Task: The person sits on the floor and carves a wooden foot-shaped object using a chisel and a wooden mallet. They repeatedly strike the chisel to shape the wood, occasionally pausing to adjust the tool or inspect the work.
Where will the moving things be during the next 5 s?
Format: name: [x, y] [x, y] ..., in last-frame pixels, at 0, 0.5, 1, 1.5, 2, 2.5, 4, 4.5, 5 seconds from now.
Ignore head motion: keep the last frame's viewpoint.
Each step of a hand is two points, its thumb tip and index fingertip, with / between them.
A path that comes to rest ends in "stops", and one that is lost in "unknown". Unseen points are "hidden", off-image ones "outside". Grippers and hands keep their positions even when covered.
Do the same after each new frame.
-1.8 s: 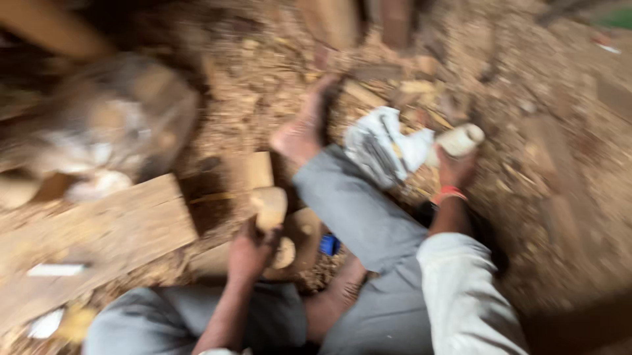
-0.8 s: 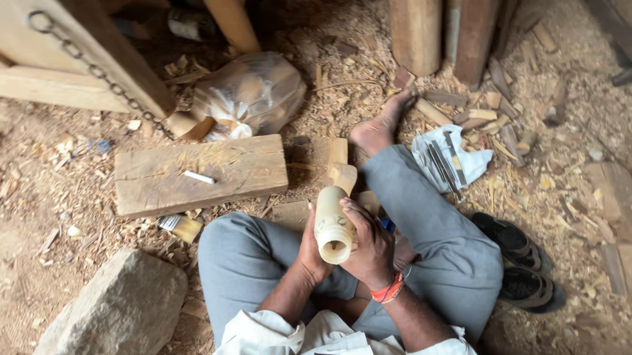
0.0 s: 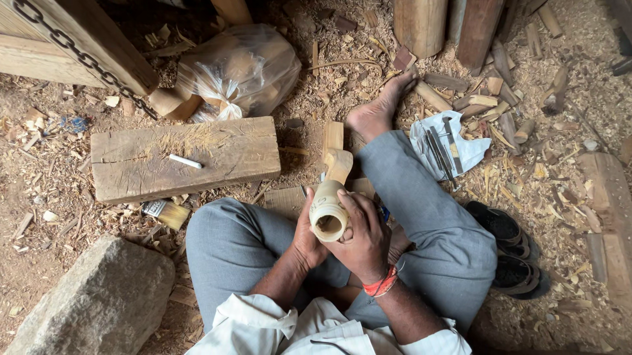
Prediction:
cream plastic bottle: [328, 209] [405, 242] [403, 241] [409, 242] [404, 244] [313, 213] [312, 201] stops
left hand: [305, 189]/[343, 196] [365, 224]/[383, 248] [373, 256]/[379, 251] [374, 247]/[383, 248] [372, 229]/[400, 250] [317, 204]/[306, 191] [296, 179]/[316, 183] [292, 178]/[312, 181] [290, 182]/[312, 184]
right hand: [321, 226]/[342, 192] [392, 251]/[410, 230] [391, 253]/[420, 229] [397, 251]/[432, 232] [390, 256]/[430, 236] [373, 217]/[350, 212] [347, 230]/[325, 233] [355, 228]/[340, 233] [357, 226]/[347, 222]

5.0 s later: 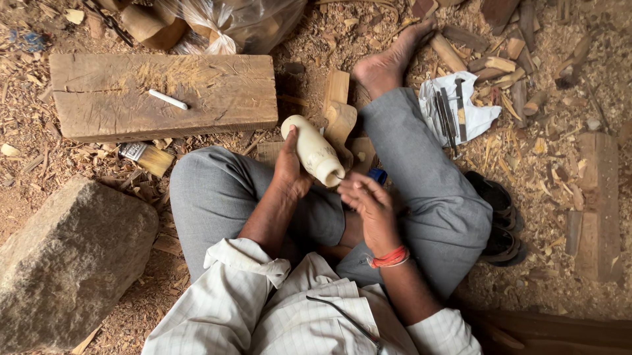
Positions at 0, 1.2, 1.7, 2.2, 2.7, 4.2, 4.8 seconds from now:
cream plastic bottle: [312, 151] [306, 150] [307, 151] [313, 147] [313, 146] [291, 150] [298, 147]
left hand: [291, 127]/[313, 132] [287, 127]/[311, 132] [288, 127]/[312, 134] [299, 124]/[312, 128] [302, 128]/[308, 124] [290, 133]/[277, 133] [290, 139]/[283, 130]
right hand: [360, 182]/[349, 177] [337, 197]/[338, 168] [332, 202]/[338, 162] [316, 205]/[322, 199] [321, 204]/[321, 191] [325, 215]/[300, 191] [332, 215]/[308, 198]

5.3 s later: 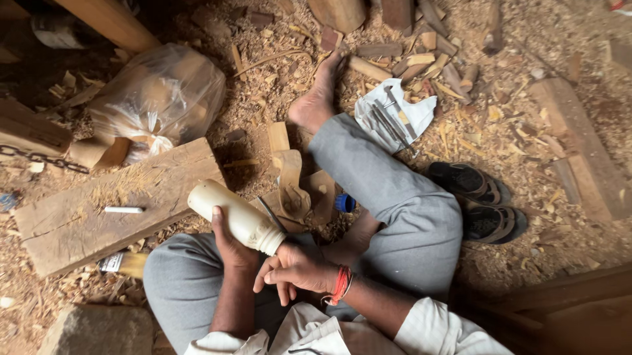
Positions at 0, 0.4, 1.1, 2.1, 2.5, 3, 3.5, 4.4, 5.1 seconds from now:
cream plastic bottle: [236, 217] [231, 218] [232, 218] [250, 223] [238, 220] [235, 214] [260, 209] [241, 200] [246, 198]
left hand: [215, 212]/[232, 201] [211, 218]/[230, 204] [223, 219]/[224, 206] [267, 229]/[233, 215] [234, 210]/[218, 206] [218, 201]/[221, 200] [269, 211]/[240, 201] [219, 196]/[250, 188] [225, 192]/[253, 186]
right hand: [270, 278]/[261, 284] [279, 279]/[251, 247] [288, 271]/[254, 250] [307, 216]/[274, 222] [295, 227]/[273, 228] [288, 231]/[273, 231] [303, 206]/[287, 206] [297, 234]/[283, 224] [305, 224]/[301, 218]

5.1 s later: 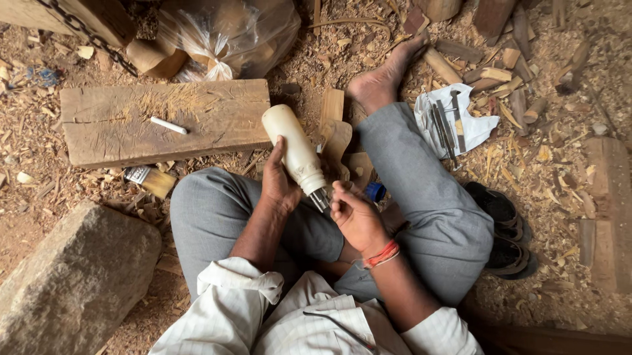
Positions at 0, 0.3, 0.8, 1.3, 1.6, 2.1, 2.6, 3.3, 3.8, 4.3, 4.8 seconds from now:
cream plastic bottle: [293, 149] [288, 145] [290, 144] [287, 146] [290, 146] [315, 165] [301, 160] [327, 199] [432, 183] [528, 136] [516, 128]
thin metal chisel with pale band: hidden hidden hidden [321, 196] [382, 193] [359, 187] [362, 194] [356, 218] [353, 230] [295, 173] [299, 173]
left hand: [278, 136]/[302, 140] [271, 135]/[297, 138] [276, 135]/[298, 136] [275, 136]/[296, 136] [276, 135]/[299, 136] [297, 152]/[333, 156] [278, 150]/[314, 148] [303, 185]/[335, 183] [346, 208]/[353, 214] [295, 175]/[284, 173] [298, 172]/[294, 157]
right hand: [340, 195]/[338, 188] [357, 186]/[348, 176] [323, 201]/[330, 195] [326, 197]/[332, 198] [412, 211]/[406, 213] [361, 189]/[361, 194] [379, 201]/[371, 197] [319, 238]/[348, 189] [436, 189]/[452, 170] [533, 124]/[548, 131] [508, 125]/[535, 128]

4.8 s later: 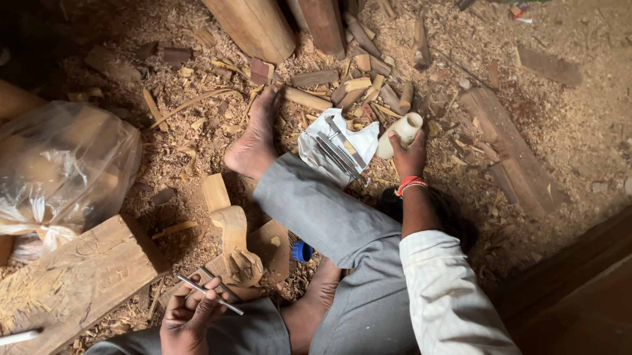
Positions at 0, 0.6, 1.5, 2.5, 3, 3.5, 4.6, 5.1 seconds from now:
cream plastic bottle: [399, 135] [407, 148] stops
thin metal chisel with pale band: [210, 295] [202, 307] [196, 307] outside outside outside outside outside
white plastic bag: [338, 147] [349, 157] [360, 161] [349, 160] stops
left hand: [209, 296]/[198, 280] [198, 307]/[188, 291] [193, 308]/[186, 292] outside outside outside outside outside
right hand: [391, 133]/[415, 124] [369, 162]/[371, 164] [378, 170]/[375, 168] [427, 265]/[422, 256] [376, 274]/[385, 253] [363, 263]/[366, 248] [367, 303]/[363, 303] [284, 302]/[292, 294]

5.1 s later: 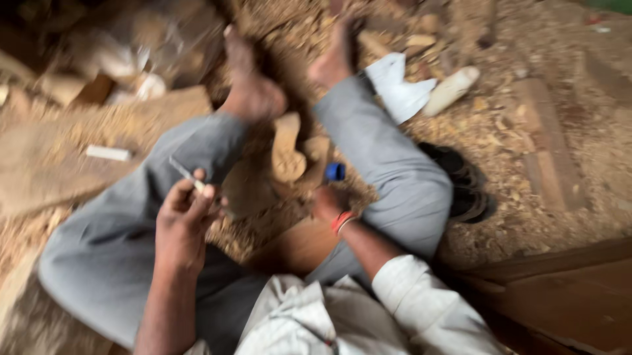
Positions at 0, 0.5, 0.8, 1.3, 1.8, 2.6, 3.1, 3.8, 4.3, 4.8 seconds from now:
thin metal chisel with pale band: [197, 184] [224, 164] [238, 172] [241, 170] [223, 173] [222, 180] [226, 181] [214, 206] [222, 209] [220, 212]
white plastic bag: [400, 88] [400, 88] [400, 88] [400, 88] [400, 88] [400, 88] [400, 88] [404, 100] [404, 102] [399, 104]
left hand: [210, 190]/[204, 175] [232, 172]/[230, 160] [245, 181]/[241, 170] [248, 180]/[245, 168] [232, 179]/[229, 166] [231, 187]/[228, 174] [235, 188]/[232, 176] [221, 216]/[218, 203] [227, 217]/[224, 206] [225, 221]/[223, 209]
right hand: [313, 206]/[321, 203] [345, 188]/[341, 178] [503, 102]/[498, 97] [454, 100]/[449, 99] [298, 207]/[300, 209] [444, 110]/[439, 108] [489, 76]/[491, 73] [399, 119]/[400, 123] [394, 121]/[401, 119] [417, 114]/[416, 114]

